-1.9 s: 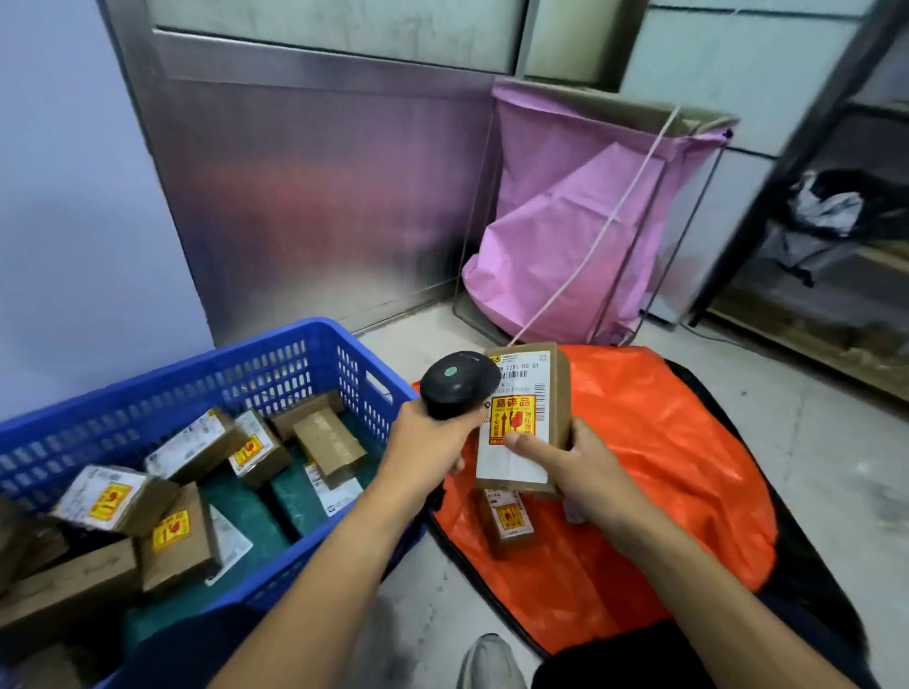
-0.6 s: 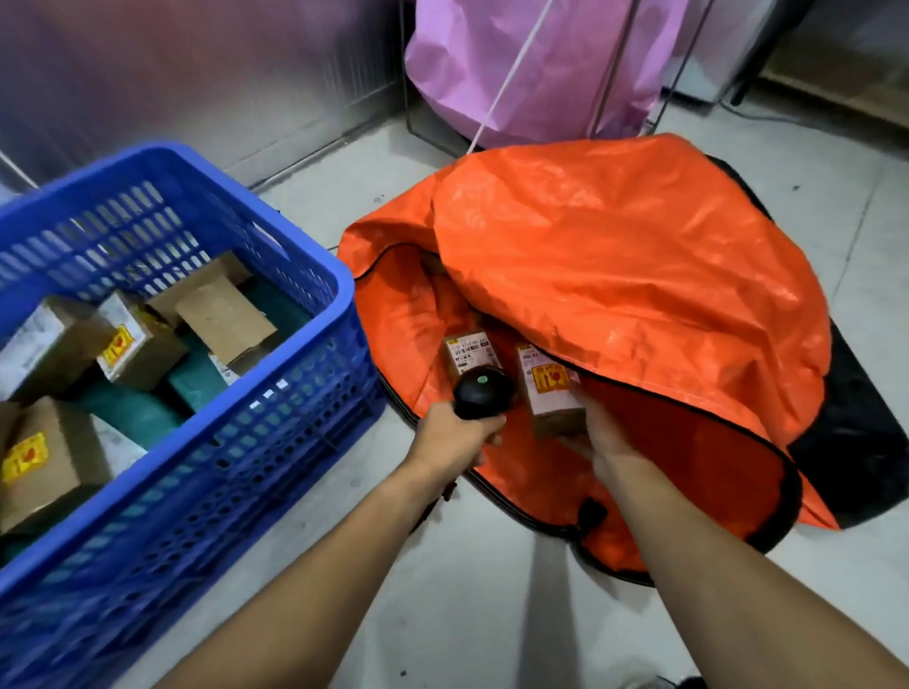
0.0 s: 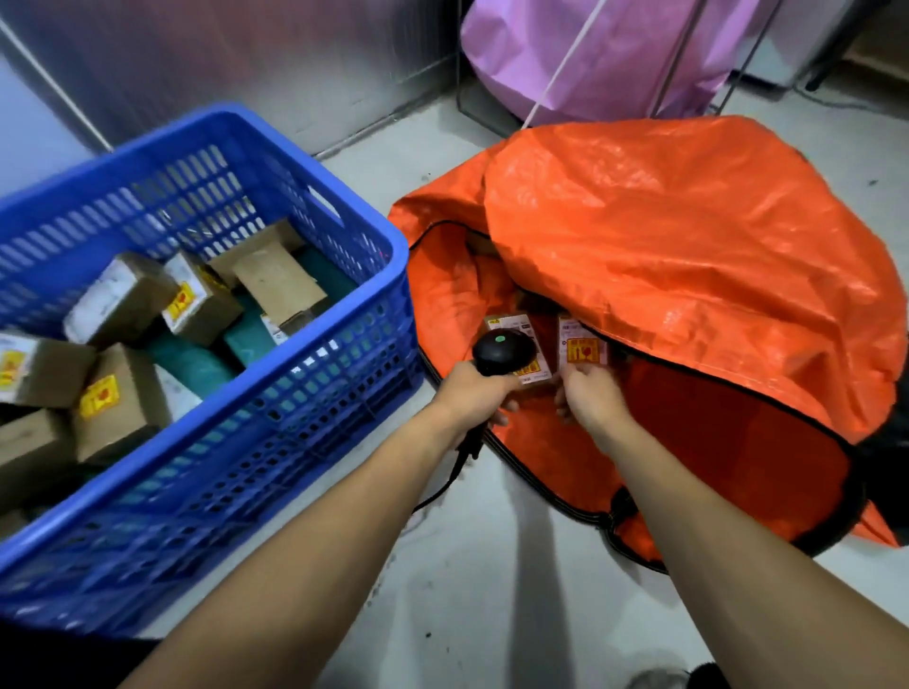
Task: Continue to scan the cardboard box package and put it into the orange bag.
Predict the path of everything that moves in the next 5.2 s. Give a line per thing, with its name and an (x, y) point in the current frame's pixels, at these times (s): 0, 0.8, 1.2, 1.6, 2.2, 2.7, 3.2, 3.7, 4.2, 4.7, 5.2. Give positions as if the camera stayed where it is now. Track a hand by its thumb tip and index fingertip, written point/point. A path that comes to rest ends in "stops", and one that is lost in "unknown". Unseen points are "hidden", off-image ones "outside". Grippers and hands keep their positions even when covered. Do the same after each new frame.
black barcode scanner: (501, 357) outside outside outside outside outside outside outside (24, 275) (26, 278) (113, 270)
cardboard box with white label and fragile sticker: (36, 371) (36, 371) (36, 371) (21, 367) outside outside (292, 251) (349, 261) (368, 255) (360, 266) (348, 258)
left hand: (518, 384)/(517, 388) outside outside outside outside outside outside (59, 320)/(26, 406) (122, 334)/(48, 424) (116, 343)/(40, 442) (175, 298)/(187, 302)
right hand: (565, 371)/(552, 386) (167, 277)/(197, 318) (44, 387)/(76, 399) (21, 355)/(105, 338) outside/(15, 322) (39, 156)/(116, 173) (382, 200)/(402, 216) (425, 231)/(443, 198) (437, 225)/(455, 195) (431, 231)/(449, 200) (434, 263)/(442, 251)

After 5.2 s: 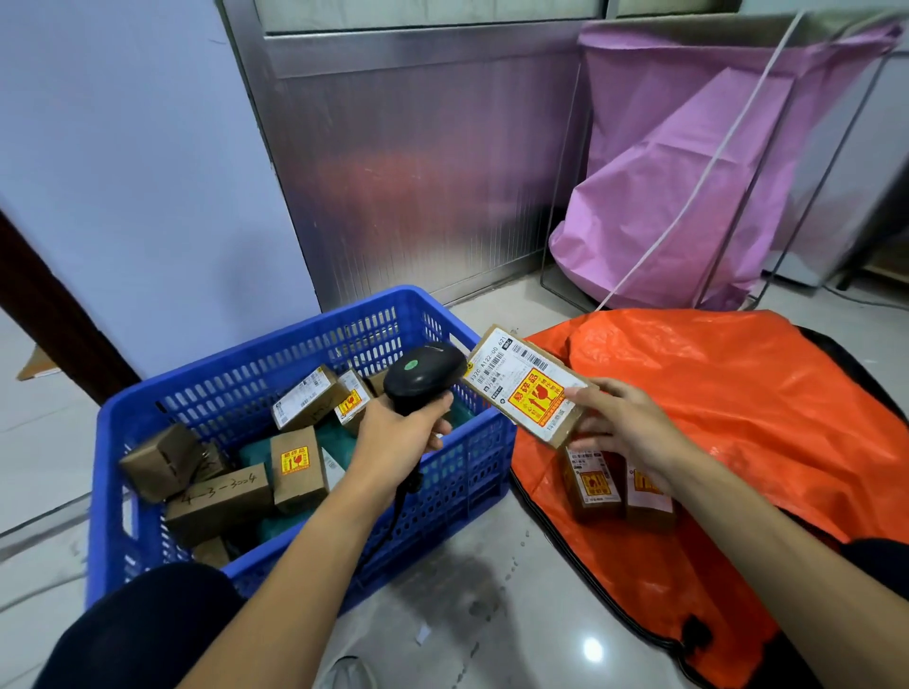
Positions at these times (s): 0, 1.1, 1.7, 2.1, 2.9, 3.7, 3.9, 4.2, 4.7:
black barcode scanner: (422, 381) (625, 551) (664, 551) (673, 527) (557, 411) (178, 351) (141, 356) (108, 373) (87, 365)
cardboard box with white label and fragile sticker: (527, 386) (674, 527) (716, 552) (740, 538) (769, 544) hidden hidden hidden hidden
left hand: (447, 396)/(446, 399) (652, 574)/(634, 576) (682, 568)/(671, 580) (689, 546)/(681, 556) (575, 441)/(568, 444) (219, 352)/(223, 365) (179, 365)/(182, 373) (146, 378)/(147, 383) (121, 372)/(125, 377)
right hand: (565, 393)/(564, 387) (674, 575)/(677, 574) (710, 578)/(705, 575) (754, 545)/(725, 553) (605, 451)/(594, 458) (358, 403)/(374, 415) (319, 428)/(335, 429) (259, 480)/(271, 470) (242, 500)/(246, 455)

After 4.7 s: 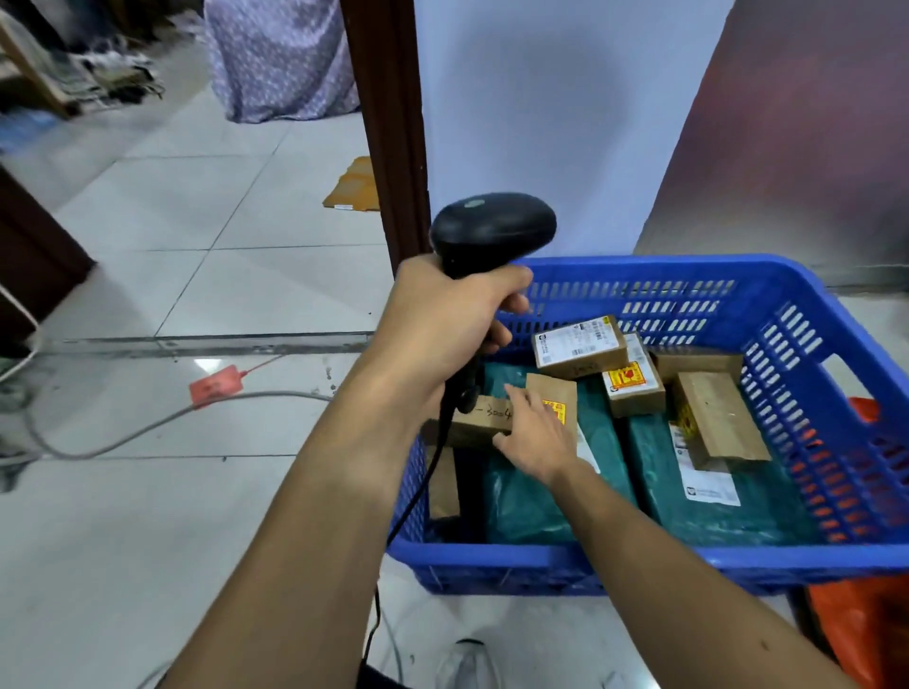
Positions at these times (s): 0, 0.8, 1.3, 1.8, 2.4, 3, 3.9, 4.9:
black barcode scanner: (486, 249) (484, 218) (508, 232) (655, 365) (698, 390) (695, 373) (788, 436) (855, 451)
cardboard box with handwritten 4-3-3004: (473, 419) (504, 421) (641, 373) (872, 481) (888, 428) (881, 410) outside outside
left hand: (518, 273)/(517, 282) (514, 242)/(515, 248) (543, 261)/(541, 271) (716, 371)/(705, 390) (791, 349)/(786, 384) (803, 355)/(771, 386) outside/(847, 480) outside/(887, 521)
right hand: (496, 436)/(510, 386) (518, 436)/(545, 404) (658, 411)/(699, 379) (903, 585)/outside outside outside outside outside

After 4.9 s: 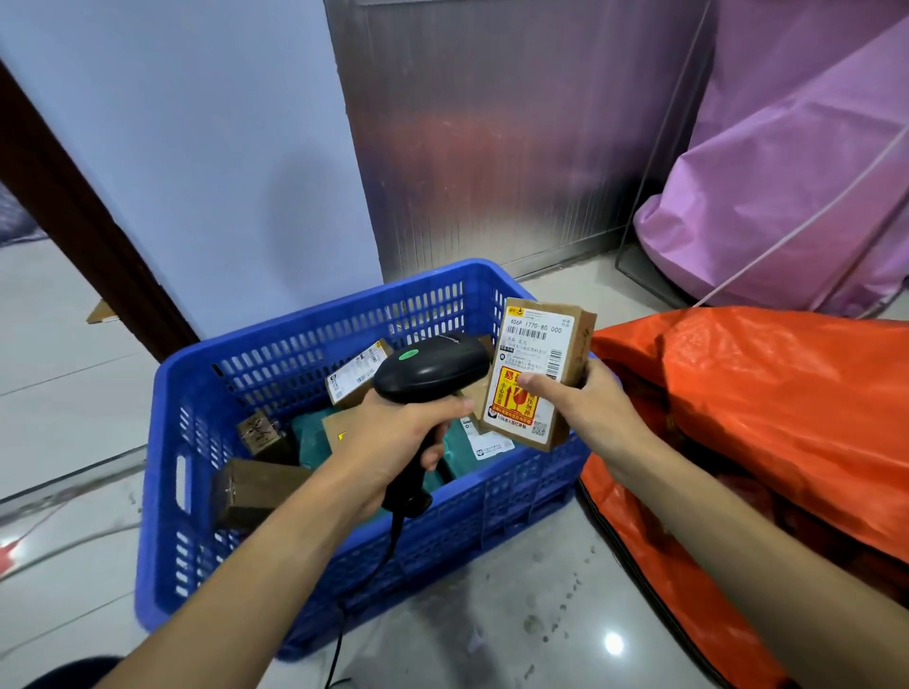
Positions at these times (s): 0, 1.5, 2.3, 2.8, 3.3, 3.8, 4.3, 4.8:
black barcode scanner: (428, 381) (578, 416) (670, 496) (659, 467) (634, 343) (423, 291) (291, 322) (237, 325)
cardboard box with handwritten 4-3-3004: (537, 372) (622, 435) (699, 517) (704, 481) stops
left hand: (472, 404)/(452, 416) (606, 438)/(595, 447) (692, 519)/(680, 531) (682, 491)/(671, 500) (640, 380)/(642, 394) (457, 330)/(455, 327) (326, 332)/(327, 338) (272, 344)/(271, 350)
right hand: (521, 377)/(531, 349) (640, 433)/(657, 408) (720, 513)/(711, 522) (715, 509)/(701, 509) (716, 402)/(712, 412) (614, 339)/(607, 351) (502, 383)/(505, 399) (369, 446)/(384, 409)

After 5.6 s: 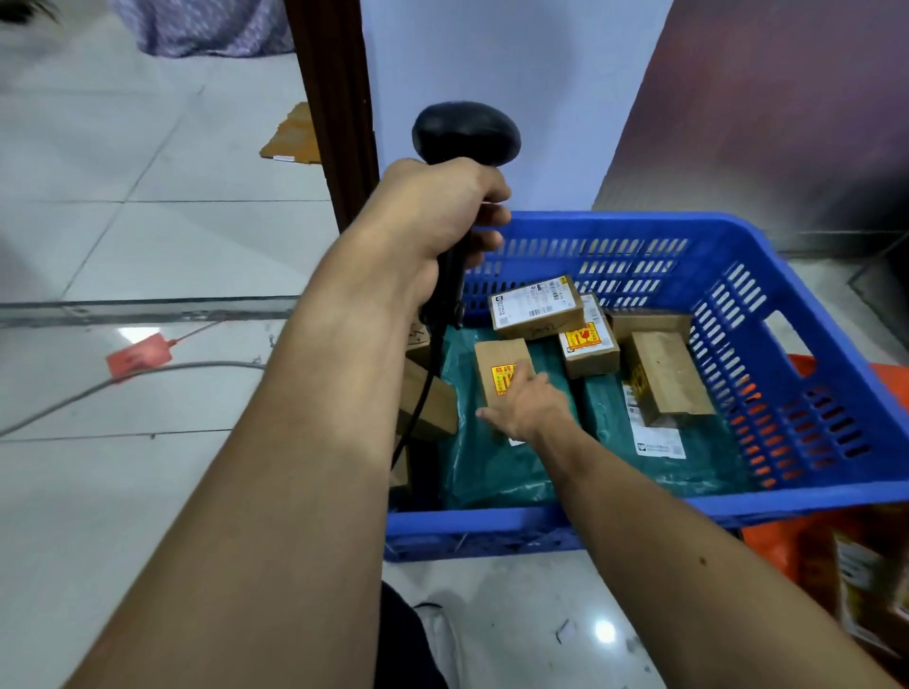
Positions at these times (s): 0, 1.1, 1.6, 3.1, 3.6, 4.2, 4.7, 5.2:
black barcode scanner: (463, 156) (717, 212) (893, 529) outside outside outside outside outside
cardboard box with two fragile stickers: (507, 378) outside outside outside outside outside outside outside
left hand: (500, 190)/(495, 192) (800, 240)/(732, 255) outside outside outside outside outside outside
right hand: (479, 411)/(528, 361) outside outside outside outside outside outside outside

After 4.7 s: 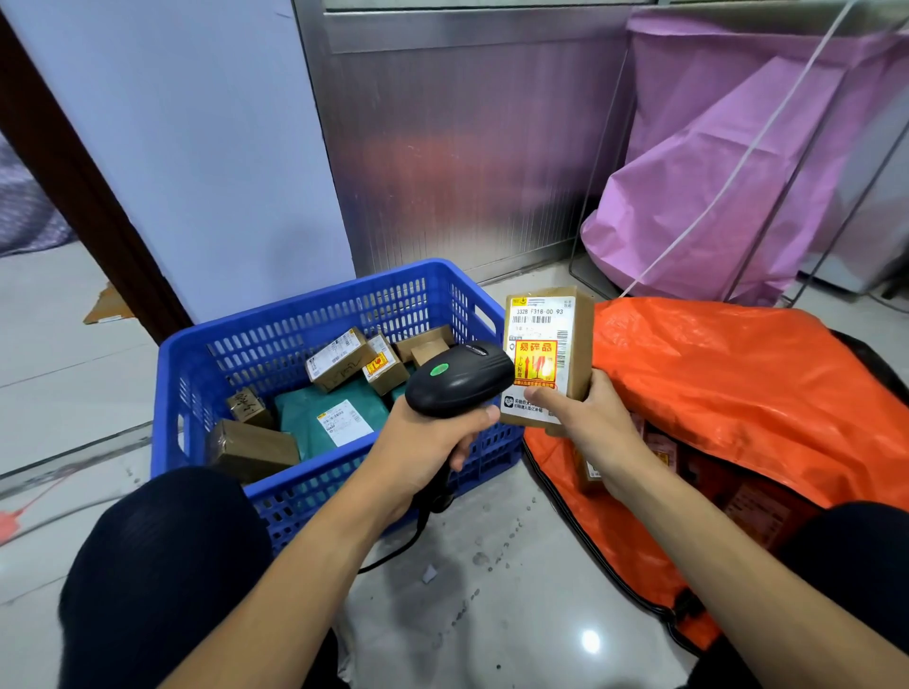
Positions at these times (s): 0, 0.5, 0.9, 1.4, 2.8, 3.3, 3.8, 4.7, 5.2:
black barcode scanner: (456, 388) (454, 387) (445, 379) (484, 403) (604, 487) (600, 461) (540, 386) (149, 300) (142, 289)
cardboard box with two fragile stickers: (547, 359) (545, 360) (541, 363) (551, 407) (669, 529) (680, 477) (680, 477) (680, 477) hidden
left hand: (501, 413)/(485, 433) (497, 413)/(486, 430) (485, 393)/(484, 401) (521, 410)/(518, 419) (626, 504)/(623, 509) (621, 484)/(616, 489) (553, 413)/(551, 417) (189, 311)/(188, 313) (172, 308)/(172, 314)
right hand: (525, 392)/(551, 370) (525, 393)/(552, 371) (523, 393)/(550, 373) (553, 413)/(532, 419) (685, 520)/(666, 545) unknown

